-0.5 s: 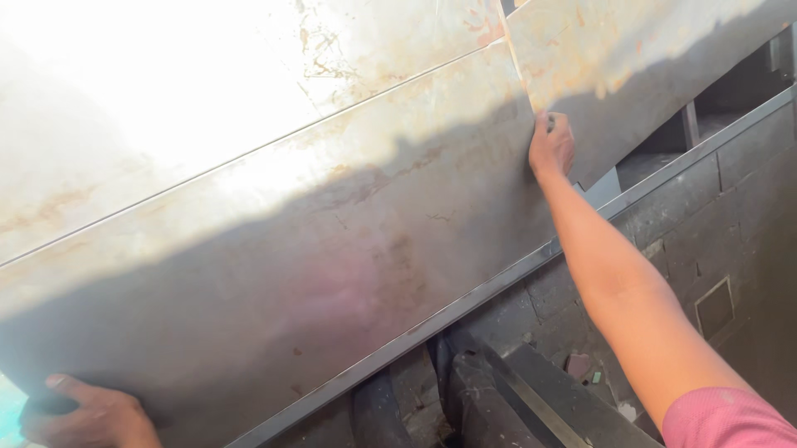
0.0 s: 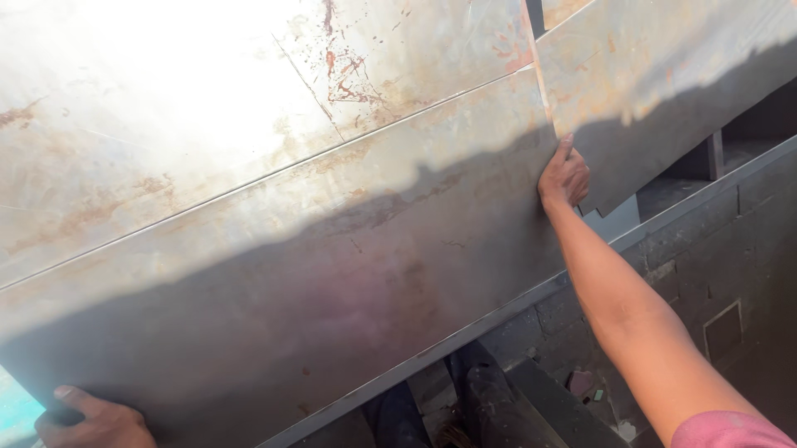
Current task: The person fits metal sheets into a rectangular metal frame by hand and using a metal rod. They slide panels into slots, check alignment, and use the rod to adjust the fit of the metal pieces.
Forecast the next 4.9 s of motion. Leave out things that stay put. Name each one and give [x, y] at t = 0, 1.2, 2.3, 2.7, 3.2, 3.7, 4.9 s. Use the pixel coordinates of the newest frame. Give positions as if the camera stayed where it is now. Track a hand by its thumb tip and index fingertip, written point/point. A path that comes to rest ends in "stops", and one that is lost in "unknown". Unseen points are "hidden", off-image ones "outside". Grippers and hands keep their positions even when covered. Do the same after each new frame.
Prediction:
long steel sheet panel with folded edges: [305, 274] [342, 238] [400, 192] [402, 220] [453, 236] [497, 250] [465, 267]
left hand: [53, 388]/[49, 397] [85, 278]/[47, 288] [189, 47]/[115, 58] unknown
right hand: [579, 128]/[566, 146] [565, 142]/[550, 174] [565, 159]/[547, 175] [555, 158]/[542, 176] unknown

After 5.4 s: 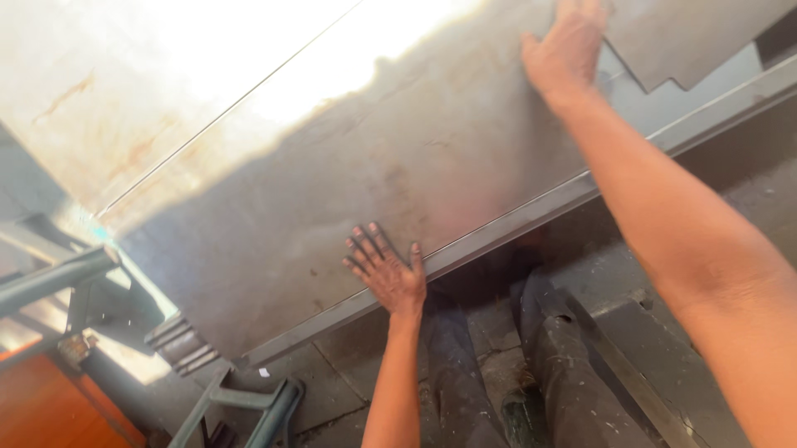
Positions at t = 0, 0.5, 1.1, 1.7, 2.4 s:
long steel sheet panel with folded edges: [355, 180] [340, 197] [365, 328] [397, 199] [408, 203]
flat L-shaped metal rod: [633, 377] hidden hidden hidden [564, 369]
left hand: [419, 234]/[366, 214] [393, 289]/[355, 270] outside/[298, 434] [259, 282]/[276, 279] [573, 399]/[573, 402]

